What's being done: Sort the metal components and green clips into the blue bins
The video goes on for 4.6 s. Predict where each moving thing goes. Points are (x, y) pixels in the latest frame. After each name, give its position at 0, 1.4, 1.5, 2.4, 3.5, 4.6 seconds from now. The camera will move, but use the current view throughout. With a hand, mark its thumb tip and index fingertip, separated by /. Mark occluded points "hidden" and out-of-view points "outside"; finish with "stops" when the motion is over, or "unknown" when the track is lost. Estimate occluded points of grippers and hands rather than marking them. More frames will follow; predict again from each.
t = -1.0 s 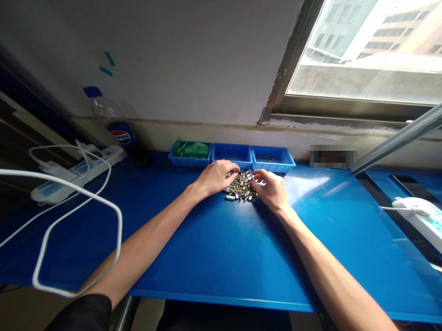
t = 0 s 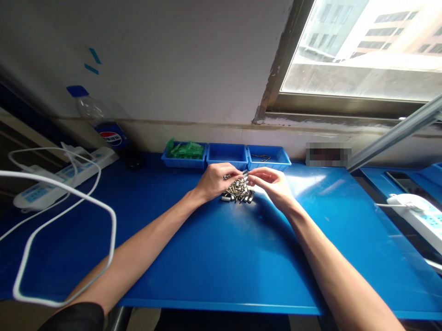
left hand: (242, 177)/(242, 178) (245, 175)/(240, 170) (245, 176)/(241, 172) (229, 177)/(236, 178) (234, 174)/(241, 169) (235, 174)/(236, 175)
right hand: (250, 178)/(248, 176) (247, 177)/(246, 175) (247, 177)/(246, 175) (256, 170)/(256, 160) (252, 173)/(250, 169) (254, 171)/(253, 165)

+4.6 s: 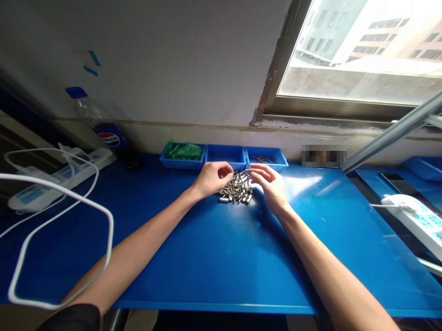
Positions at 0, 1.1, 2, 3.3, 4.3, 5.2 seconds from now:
left hand: (233, 176)/(234, 177) (219, 182)/(228, 176) (240, 177)/(235, 174) (232, 166)/(228, 170) (225, 181)/(229, 180) (225, 180)/(230, 180)
right hand: (251, 173)/(250, 167) (254, 172)/(255, 158) (245, 178)/(244, 172) (252, 173)/(250, 170) (254, 172)/(256, 161) (253, 173)/(252, 169)

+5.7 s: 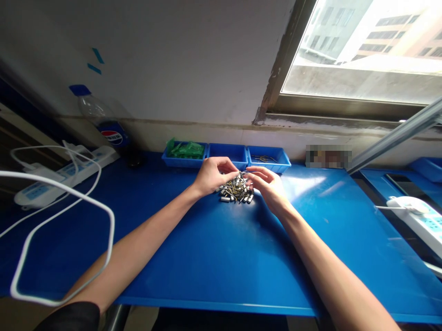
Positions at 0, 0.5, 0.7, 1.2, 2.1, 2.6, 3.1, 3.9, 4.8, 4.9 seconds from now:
small dark metal screw: (242, 172) (257, 159) hidden hidden hidden hidden hidden hidden hidden hidden
left hand: (242, 175)/(238, 173) (223, 178)/(232, 174) (220, 178)/(232, 177) (222, 177)/(234, 174) (244, 177)/(238, 177) (225, 179)/(231, 180) (223, 178)/(231, 174) (230, 173)/(232, 171) stops
right hand: (249, 176)/(247, 171) (256, 170)/(258, 162) (254, 171)/(256, 162) (254, 172)/(253, 168) (247, 178)/(245, 175) (257, 169)/(256, 165) (256, 170)/(254, 169) (244, 179)/(243, 176) stops

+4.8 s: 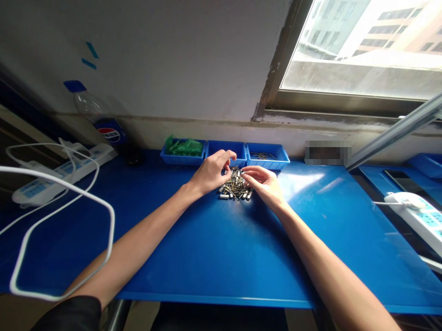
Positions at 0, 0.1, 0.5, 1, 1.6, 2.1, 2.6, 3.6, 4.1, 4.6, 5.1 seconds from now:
left hand: (227, 169)/(235, 163) (229, 171)/(239, 165) (234, 173)/(240, 169) (225, 176)/(231, 177) (233, 163)/(231, 166) (232, 170)/(233, 172) (225, 175)/(230, 174) (225, 173)/(226, 176) (232, 171)/(233, 170) (234, 169)/(236, 170) (236, 171)/(238, 168)
right hand: (243, 176)/(242, 172) (242, 178)/(241, 171) (243, 176)/(243, 173) (255, 167)/(255, 161) (248, 171)/(248, 165) (254, 167)/(254, 160) unknown

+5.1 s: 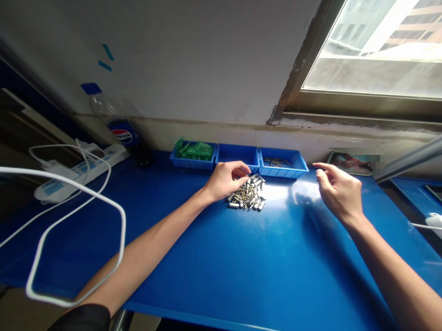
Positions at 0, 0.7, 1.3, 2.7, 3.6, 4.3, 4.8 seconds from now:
left hand: (248, 179)/(250, 176) (254, 186)/(253, 181) (242, 181)/(245, 179) (234, 179)/(241, 175) (227, 176)/(238, 172) (250, 180)/(258, 173) (245, 175)/(249, 174)
right hand: (318, 173)/(313, 166) (260, 186)/(258, 187) (252, 179)/(252, 180) (273, 176)/(271, 171) (273, 177)/(270, 174) (263, 178)/(262, 178) (343, 176)/(354, 165)

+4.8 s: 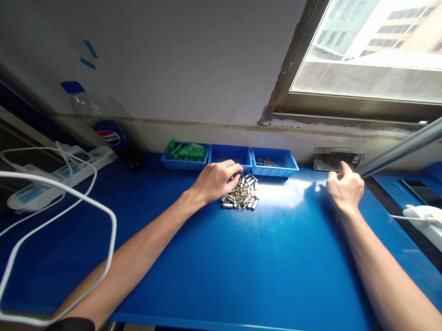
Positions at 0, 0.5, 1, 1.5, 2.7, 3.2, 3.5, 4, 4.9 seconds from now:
left hand: (238, 175)/(242, 174) (237, 174)/(241, 172) (236, 173)/(240, 171) (227, 182)/(235, 185) (217, 179)/(221, 176) (213, 177)/(217, 179) (215, 177)/(215, 181) (227, 169)/(229, 168) (203, 182)/(212, 182)
right hand: (331, 174)/(341, 163) (326, 176)/(330, 169) (328, 176)/(333, 171) (252, 173)/(248, 176) (241, 172)/(242, 169) (244, 163)/(239, 160) (243, 167)/(238, 165) (245, 165)/(242, 163) (246, 158)/(244, 156)

